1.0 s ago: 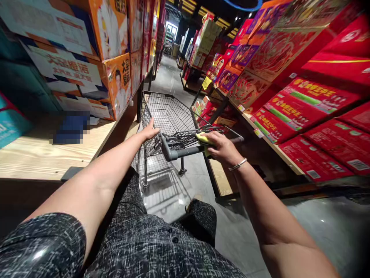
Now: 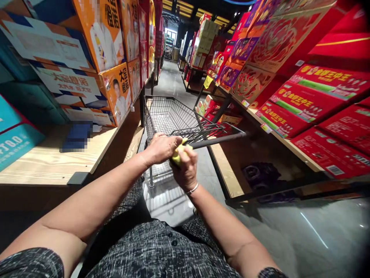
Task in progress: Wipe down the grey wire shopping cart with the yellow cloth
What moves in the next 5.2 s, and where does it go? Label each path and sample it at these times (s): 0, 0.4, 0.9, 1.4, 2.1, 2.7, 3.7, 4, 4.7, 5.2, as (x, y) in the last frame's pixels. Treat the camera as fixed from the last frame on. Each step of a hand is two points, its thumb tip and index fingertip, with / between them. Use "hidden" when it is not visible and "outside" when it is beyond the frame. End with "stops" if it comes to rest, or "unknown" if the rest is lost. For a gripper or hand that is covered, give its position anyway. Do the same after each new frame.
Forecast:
grey wire shopping cart: (175, 128) (176, 127) (175, 126) (176, 128) (185, 128) (187, 133) (184, 139) (188, 143) (202, 151) (201, 162)
yellow cloth: (180, 152) (210, 133) (225, 128) (217, 130) (193, 140) (195, 141) (201, 138) (198, 138) (179, 134) (178, 132)
left hand: (183, 136)/(181, 145) (188, 155)/(183, 134) (176, 145)/(178, 133) (166, 132)/(160, 119) (183, 136)/(184, 134) (175, 135)/(169, 137) (180, 147)/(170, 149) (168, 137)/(162, 137) (159, 121)/(154, 110) (171, 124)/(171, 119)
right hand: (174, 160)/(177, 147) (212, 140)/(208, 131) (228, 134)/(224, 129) (220, 138)/(218, 133) (196, 150)/(188, 136) (196, 147)/(191, 135) (205, 143)/(202, 140) (201, 143)/(199, 140) (180, 140)/(180, 136) (177, 132)/(179, 129)

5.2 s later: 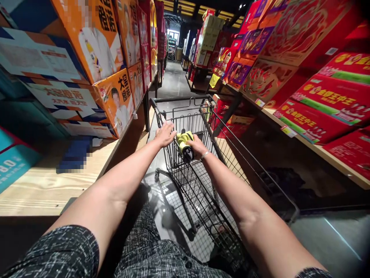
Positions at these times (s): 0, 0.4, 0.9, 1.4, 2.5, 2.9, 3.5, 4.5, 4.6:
grey wire shopping cart: (213, 178) (207, 180) (206, 175) (205, 174) (205, 171) (208, 167) (207, 171) stops
yellow cloth: (184, 142) (187, 148) (188, 143) (181, 135) (199, 157) (203, 150) (210, 140) (192, 164) (184, 166)
left hand: (176, 133)/(176, 127) (181, 142)/(178, 140) (181, 140)/(183, 136) (175, 130)/(176, 119) (176, 133)/(176, 122) (176, 132)/(177, 123) (176, 132)/(180, 123) (175, 126)/(173, 109) (176, 126)/(175, 113)
right hand: (184, 143)/(186, 138) (188, 149)/(188, 144) (186, 146)/(185, 140) (183, 138)/(178, 135) (199, 158)/(197, 157) unknown

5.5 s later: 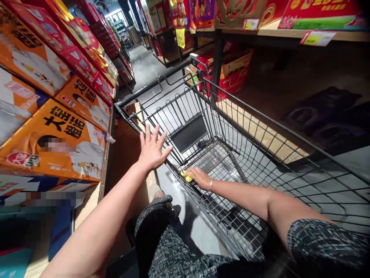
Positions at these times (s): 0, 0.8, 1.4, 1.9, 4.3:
grey wire shopping cart: (220, 158) (224, 168) (217, 154) (213, 153) (204, 150)
yellow cloth: (187, 176) (241, 92) (230, 158) (188, 174) (220, 181)
left hand: (170, 146)/(166, 131) (163, 145)/(169, 130) (165, 128)/(168, 117) (166, 132)/(166, 121) (166, 166)/(174, 152)
right hand: (193, 181)/(183, 177) (233, 111)/(230, 113) (230, 161)/(229, 159) (188, 181)/(186, 175) (225, 193)/(218, 184)

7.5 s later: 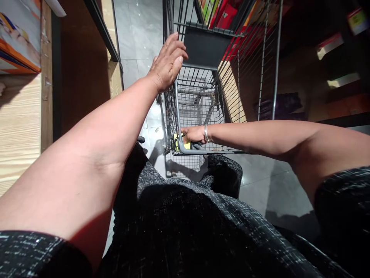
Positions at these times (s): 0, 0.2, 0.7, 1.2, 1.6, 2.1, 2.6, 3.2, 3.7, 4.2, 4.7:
grey wire shopping cart: (208, 81) (212, 82) (211, 85) (215, 79) (219, 72) (225, 81) (238, 82) (223, 81) (237, 95) (229, 97) (245, 92)
yellow cloth: (183, 143) (188, 137) (194, 148) (225, 142) (197, 135) (253, 144) (251, 142) (299, 104) (231, 90) (238, 85) (90, 110)
left hand: (186, 56)/(188, 60) (185, 57)/(186, 61) (185, 60)/(185, 63) (189, 61)/(193, 62) (187, 62)/(190, 62) (190, 67)/(191, 69) (205, 78)/(201, 83) (250, 114)/(238, 97) (102, 54)/(92, 26) (120, 120)/(127, 95) unknown
right hand: (182, 141)/(179, 138) (187, 141)/(181, 130) (206, 154)/(198, 153) (237, 147)/(228, 147) (199, 136)/(186, 123) (257, 159)/(244, 143) (246, 157)/(256, 137) (299, 117)/(296, 101) (242, 112)/(240, 81) (243, 99)/(234, 84) (105, 142)/(75, 149)

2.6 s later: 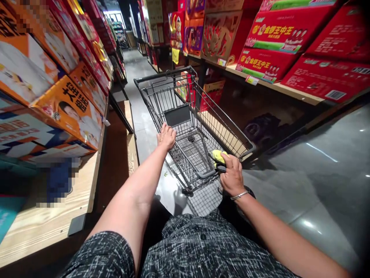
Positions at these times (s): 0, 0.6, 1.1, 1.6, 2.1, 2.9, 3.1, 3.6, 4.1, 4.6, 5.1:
grey wire shopping cart: (192, 127) (189, 128) (189, 134) (180, 137) (172, 135) (175, 130) (176, 131) (176, 128) (179, 125) (176, 129) (178, 126)
yellow cloth: (219, 157) (244, 125) (190, 132) (189, 129) (120, 157) (153, 155) (113, 151) (166, 134) (150, 137) (186, 122) (151, 150)
left hand: (176, 130)/(176, 132) (205, 140)/(199, 134) (126, 137)/(124, 130) (132, 157)/(135, 148) (63, 153)/(115, 134) (83, 150)/(118, 141) (79, 154)/(102, 130) (124, 150)/(122, 143) (145, 149)/(145, 140) (142, 140)/(139, 145) (143, 140)/(138, 145)
right hand: (223, 170)/(219, 153) (250, 133)/(242, 124) (203, 140)/(192, 127) (195, 134)/(187, 129) (125, 171)/(112, 177) (155, 159)/(149, 159) (126, 155)/(110, 155) (178, 139)/(167, 134) (159, 145)/(149, 138) (189, 132)/(184, 121) (155, 158)/(147, 159)

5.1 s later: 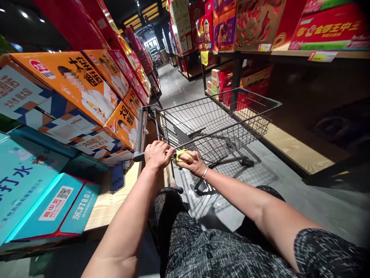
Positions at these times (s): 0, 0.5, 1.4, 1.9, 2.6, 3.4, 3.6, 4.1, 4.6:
grey wire shopping cart: (208, 131) (207, 132) (206, 130) (207, 132) (204, 133) (201, 132) (201, 134) (204, 131) (203, 129)
yellow cloth: (182, 156) (206, 162) (216, 159) (209, 146) (208, 135) (210, 134) (218, 132) (210, 141) (222, 160)
left hand: (173, 147)/(169, 152) (174, 148)/(169, 151) (191, 154)/(182, 146) (188, 156)/(180, 148) (184, 155)/(175, 152) (204, 152)/(198, 143) (203, 152)/(199, 144) (197, 146)/(200, 139) (197, 146)/(199, 139)
right hand: (185, 164)/(178, 165) (205, 161)/(201, 161) (215, 158)/(213, 160) (211, 151)/(207, 152) (216, 140)/(205, 135) (220, 141)/(210, 133) (229, 139)/(219, 131) (210, 148)/(205, 146) (223, 159)/(220, 159)

